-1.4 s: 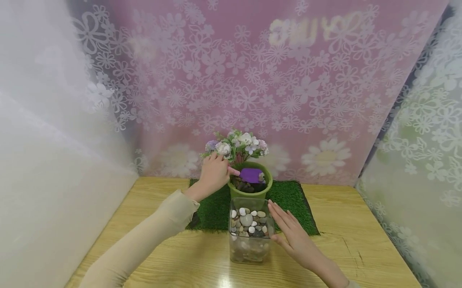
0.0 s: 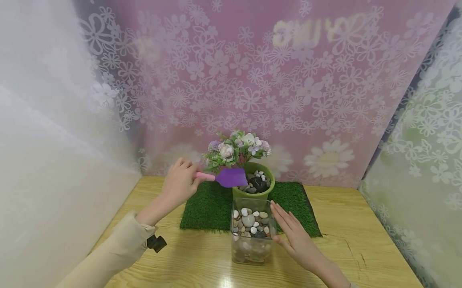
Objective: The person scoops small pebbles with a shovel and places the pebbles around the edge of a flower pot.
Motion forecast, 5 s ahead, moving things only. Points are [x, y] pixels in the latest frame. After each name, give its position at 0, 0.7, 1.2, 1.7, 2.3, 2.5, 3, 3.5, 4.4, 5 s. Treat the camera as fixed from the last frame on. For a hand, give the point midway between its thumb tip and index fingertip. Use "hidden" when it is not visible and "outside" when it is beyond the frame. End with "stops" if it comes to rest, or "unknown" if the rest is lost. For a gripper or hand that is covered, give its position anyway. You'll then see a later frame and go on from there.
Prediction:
purple shovel with pink handle: [219, 178] [205, 193] [179, 206] [157, 218] stops
green flower pot with flowers and pebbles: [251, 176] [251, 176] [251, 176] [251, 176] [251, 176] [251, 176] [251, 176] [251, 176] [251, 176] [243, 168]
left hand: [208, 175] [195, 195] [171, 214] [150, 228] [153, 231] [155, 233] [161, 214] [207, 181] [234, 179] [226, 170]
right hand: [276, 221] [276, 221] [276, 220] [276, 220] [276, 220] [276, 221] [284, 202] [287, 170] [277, 175] [270, 166]

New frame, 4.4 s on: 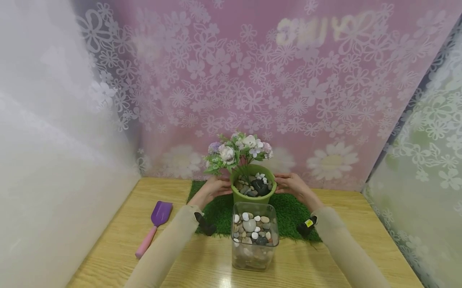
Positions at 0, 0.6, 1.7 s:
green flower pot with flowers and pebbles: [252, 179] [244, 171] [215, 173]
left hand: [235, 182] [227, 172] [200, 172]
right hand: [279, 177] [272, 168] [243, 173]

